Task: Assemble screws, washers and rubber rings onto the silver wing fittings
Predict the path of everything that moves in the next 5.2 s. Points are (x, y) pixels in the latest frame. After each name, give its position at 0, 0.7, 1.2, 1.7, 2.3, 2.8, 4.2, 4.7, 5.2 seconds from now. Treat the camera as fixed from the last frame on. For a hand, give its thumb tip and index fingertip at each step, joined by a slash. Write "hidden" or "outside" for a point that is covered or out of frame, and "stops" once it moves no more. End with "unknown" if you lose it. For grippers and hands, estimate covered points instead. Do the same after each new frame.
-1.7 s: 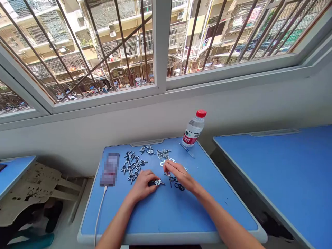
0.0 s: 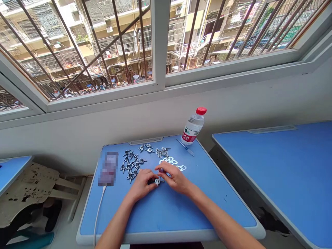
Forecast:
silver wing fitting: (157, 182) (158, 181) (158, 181) (152, 172) (144, 154) (142, 150) (145, 152) stops
silver wing fitting: hidden hidden hidden hidden hidden hidden (151, 189) (158, 173) (158, 175)
small thin screwdriver: (160, 173) (160, 175) (162, 175) (166, 168) hidden hidden hidden hidden hidden
left hand: (157, 183)/(158, 182) (156, 183)/(158, 183) (156, 184)/(158, 183) (152, 173)/(154, 173) (144, 155)/(147, 154) (143, 152)/(144, 148) (149, 193)/(153, 188) (160, 177)/(156, 174) (159, 178)/(160, 173)
right hand: (159, 171)/(156, 173) (156, 172)/(157, 176) (157, 172)/(156, 174) (167, 161)/(165, 161) (170, 157)/(168, 157) (175, 153)/(173, 153) (176, 152)/(174, 153) (181, 148)/(180, 149) (181, 148)/(177, 147)

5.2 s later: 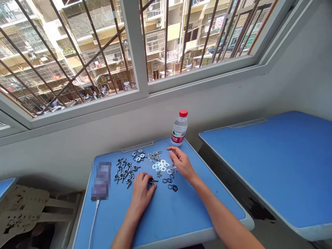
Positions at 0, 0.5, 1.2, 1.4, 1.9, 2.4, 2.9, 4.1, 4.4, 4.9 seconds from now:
silver metal washer: hidden hidden (154, 164) (153, 174) (152, 179) stops
right hand: (169, 151)/(166, 151) (162, 160)/(161, 162) (155, 163)/(155, 166) (155, 171)/(156, 174) (156, 175)/(154, 179) (155, 176)/(153, 178) (167, 161)/(165, 164) (174, 173)/(173, 175) (171, 180)/(169, 179) (170, 177)/(170, 181)

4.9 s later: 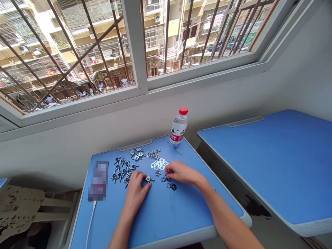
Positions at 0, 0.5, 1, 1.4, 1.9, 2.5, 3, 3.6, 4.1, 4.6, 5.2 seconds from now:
right hand: (169, 176)/(169, 180) (158, 168)/(158, 171) (155, 173)/(149, 174) (156, 175)/(149, 176) (157, 175)/(151, 176) (156, 178)/(151, 181) (157, 180)/(152, 183) (157, 178)/(152, 181) (158, 176)/(153, 178) (166, 162)/(163, 164) (172, 161)/(169, 164)

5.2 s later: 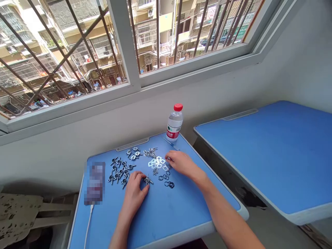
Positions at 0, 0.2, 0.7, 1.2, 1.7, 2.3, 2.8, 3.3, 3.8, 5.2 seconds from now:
thin ring washer: hidden hidden (165, 165) (159, 167) (151, 175) (146, 179) (147, 180) (147, 180) (147, 179) hidden
left hand: (145, 185)/(147, 179) (146, 185)/(147, 179) (145, 185)/(147, 180) (146, 185)/(147, 180) (145, 178)/(147, 178) (145, 177)/(144, 185) (145, 182)/(144, 173) (145, 186)/(147, 173) (148, 184)/(148, 179) (146, 180)/(148, 179)
right hand: (169, 159)/(166, 162) (170, 160)/(167, 163) (167, 169)/(165, 168) (160, 165)/(161, 167) (150, 171)/(151, 172) (152, 176)/(145, 178) (155, 171)/(153, 174) (155, 175)/(152, 179) (153, 176)/(151, 176) (157, 181)/(157, 184)

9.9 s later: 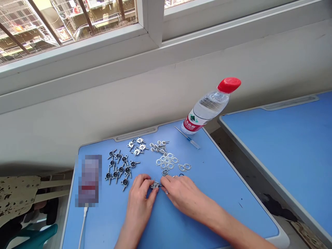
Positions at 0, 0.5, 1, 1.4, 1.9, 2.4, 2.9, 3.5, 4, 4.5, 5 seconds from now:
small thin screwdriver: hidden hidden hidden hidden hidden hidden hidden hidden hidden (172, 176) (165, 185)
right hand: (171, 186)/(167, 190) (172, 186)/(167, 190) (173, 177)/(172, 182) (176, 176)/(174, 180) (174, 175)/(170, 178) (169, 181)/(165, 184) (168, 183)/(160, 188) (169, 185)/(162, 192) (164, 187)/(159, 192) (168, 177)/(167, 188) (163, 183)/(164, 192)

